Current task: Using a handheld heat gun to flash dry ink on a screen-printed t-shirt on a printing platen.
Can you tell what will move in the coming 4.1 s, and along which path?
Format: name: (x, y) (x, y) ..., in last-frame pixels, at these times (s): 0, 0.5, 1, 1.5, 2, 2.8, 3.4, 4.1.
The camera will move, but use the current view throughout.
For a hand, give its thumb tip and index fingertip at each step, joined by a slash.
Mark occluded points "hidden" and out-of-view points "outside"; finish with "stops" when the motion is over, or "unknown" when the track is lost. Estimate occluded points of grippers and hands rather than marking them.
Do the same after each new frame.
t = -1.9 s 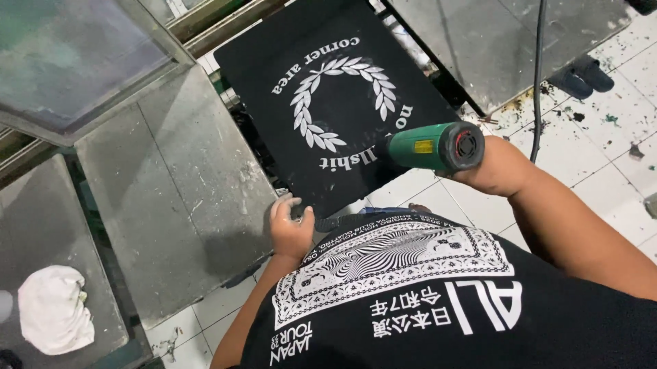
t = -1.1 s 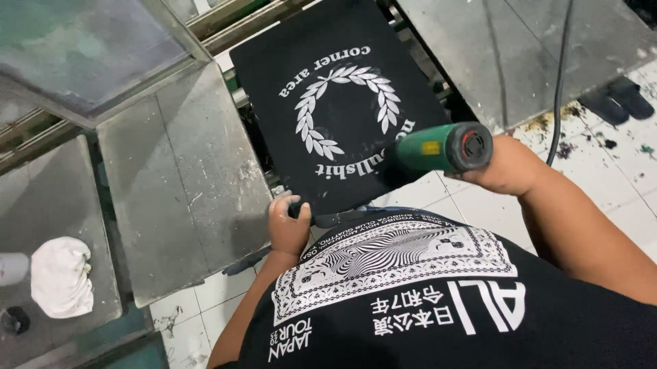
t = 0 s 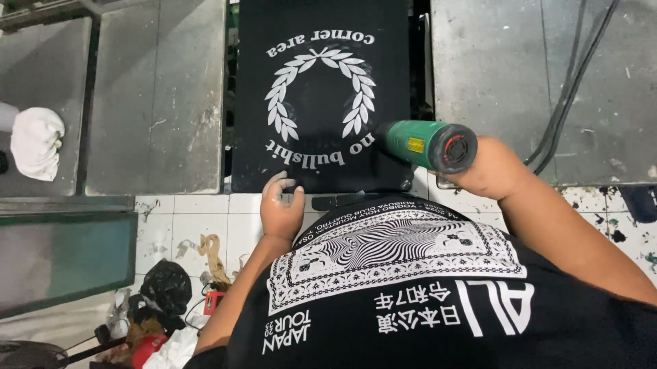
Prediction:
green heat gun: (429, 145) (437, 145) (431, 151) (406, 153) (396, 152) (382, 151) (387, 139) (414, 129)
left hand: (298, 188)/(293, 185) (329, 192)/(322, 173) (316, 182)/(315, 167) (268, 176)/(273, 163) (238, 175)/(248, 163) (215, 177)/(229, 164) (230, 175)/(245, 166) (306, 164)/(312, 152)
right hand: (437, 169)/(447, 161) (448, 172)/(456, 165) (437, 177)/(448, 168) (402, 183)/(422, 174) (382, 180)/(413, 169) (369, 184)/(397, 173) (380, 170)/(405, 156) (417, 157)/(436, 147)

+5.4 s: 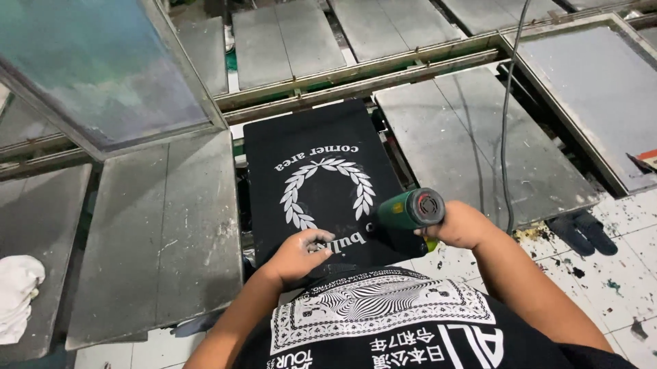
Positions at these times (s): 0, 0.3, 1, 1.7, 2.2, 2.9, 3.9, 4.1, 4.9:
green heat gun: (410, 210) (406, 211) (427, 217) (423, 215) (412, 216) (417, 203) (427, 189) (423, 198) (419, 212)
left hand: (330, 251)/(331, 238) (326, 256)/(327, 243) (340, 250)/(341, 237) (326, 251)/(327, 238) (308, 247)/(310, 235) (312, 242)/(312, 230) (330, 252)/(323, 243) (329, 255)/(319, 238) (311, 265)/(307, 247)
right hand: (416, 233)/(425, 223) (409, 233)/(419, 223) (440, 236)/(443, 231) (433, 235)/(437, 226) (416, 239)/(423, 227) (420, 224)/(423, 215) (436, 207)/(438, 200) (435, 216)/(434, 206) (429, 233)/(434, 221)

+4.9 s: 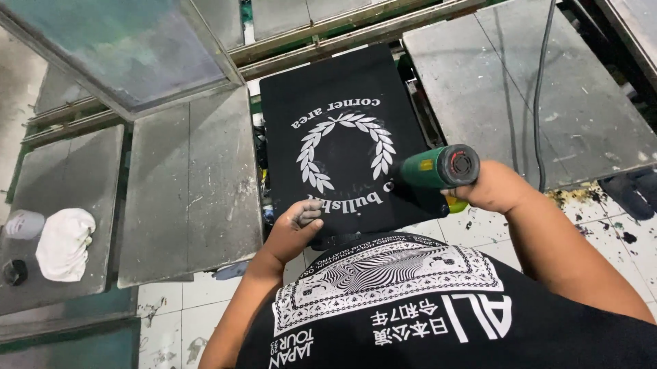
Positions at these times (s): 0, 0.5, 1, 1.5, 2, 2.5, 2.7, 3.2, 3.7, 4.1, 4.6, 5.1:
green heat gun: (437, 169) (418, 176) (420, 176) (411, 149) (407, 149) (408, 150) (405, 152) (444, 159) (438, 161) (439, 162) (453, 158) (452, 153)
left hand: (322, 221)/(319, 205) (322, 217)/(324, 201) (344, 216)/(344, 196) (396, 185)/(395, 128) (391, 177)/(391, 131) (390, 178)/(394, 133) (389, 177)/(393, 133) (353, 176)/(351, 151) (360, 199)/(359, 184) (363, 192)/(362, 181) (358, 196)/(358, 186) (374, 196)/(374, 184)
right hand: (446, 192)/(454, 179) (419, 198)/(431, 188) (419, 192)/(426, 185) (408, 180)/(405, 165) (425, 177)/(418, 175) (424, 176)/(416, 171) (419, 179)/(411, 168) (450, 184)/(444, 171) (441, 185)/(454, 177) (436, 182)/(446, 173) (451, 182)/(460, 172) (457, 177)/(462, 166)

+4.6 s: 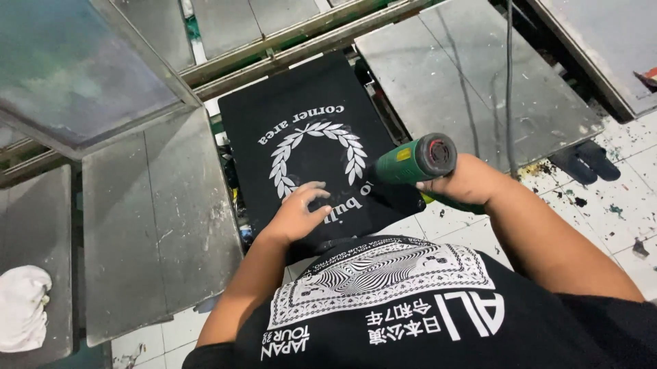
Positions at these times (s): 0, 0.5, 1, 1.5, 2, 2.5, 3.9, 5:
green heat gun: (414, 162) (412, 157) (415, 154) (421, 152) (420, 151) (419, 149) (391, 172) (364, 150)
left hand: (328, 209)/(328, 197) (345, 206)/(343, 193) (369, 198)/(366, 188) (378, 200)/(372, 191) (371, 208)/(362, 200) (364, 206)/(356, 197) (277, 229)/(284, 225) (270, 219)/(277, 212)
right hand: (415, 186)/(423, 173) (420, 180)/(424, 168) (433, 170)/(431, 160) (438, 165)/(435, 155) (441, 170)/(433, 164) (441, 166)/(434, 157) (390, 200)/(405, 182) (374, 173)/(369, 134)

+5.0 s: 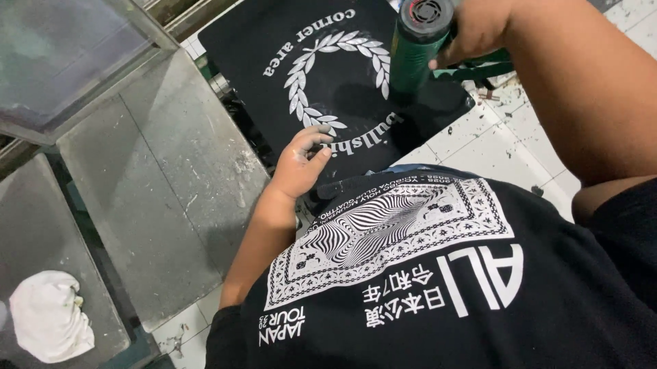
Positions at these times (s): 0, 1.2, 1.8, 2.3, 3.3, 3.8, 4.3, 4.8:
green heat gun: (419, 43) (388, 81) (417, 23) (421, 17) (399, 26) (400, 35) (397, 33) (402, 38)
left hand: (328, 150)/(331, 142) (407, 116)/(372, 61) (422, 63)/(377, 26) (431, 58)/(387, 26) (416, 61)/(376, 27) (416, 68)/(376, 35) (411, 66)/(375, 31) (414, 71)/(383, 32)
right hand: (437, 66)/(421, 22) (409, 98)/(418, 75) outside (479, 6)/outside (472, 55)/(481, 59) (417, 128)/(394, 103) (415, 118)/(395, 92) (414, 126)/(393, 103)

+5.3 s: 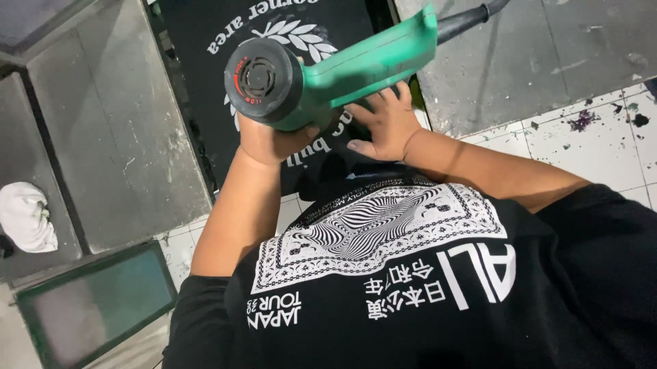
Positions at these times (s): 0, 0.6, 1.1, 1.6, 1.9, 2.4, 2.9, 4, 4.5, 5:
green heat gun: (304, 82) (301, 94) (303, 96) (325, 111) (324, 137) (322, 142) (348, 127) hidden hidden (328, 6)
left hand: (315, 125)/(286, 77) (311, 127)/(284, 80) (307, 131)/(278, 79) (318, 149)/(293, 87) (328, 177)/(314, 126) (319, 172)/(312, 110) (272, 187)/(275, 153) (172, 253)/(185, 218) (203, 257)/(215, 227) (260, 221)/(266, 202)
right hand: (351, 147)/(350, 112) (361, 152)/(357, 123) (525, 202)/(530, 183) (498, 193)/(520, 167) (357, 182)/(365, 133) (334, 167)/(353, 139) (352, 159)/(382, 135) unknown

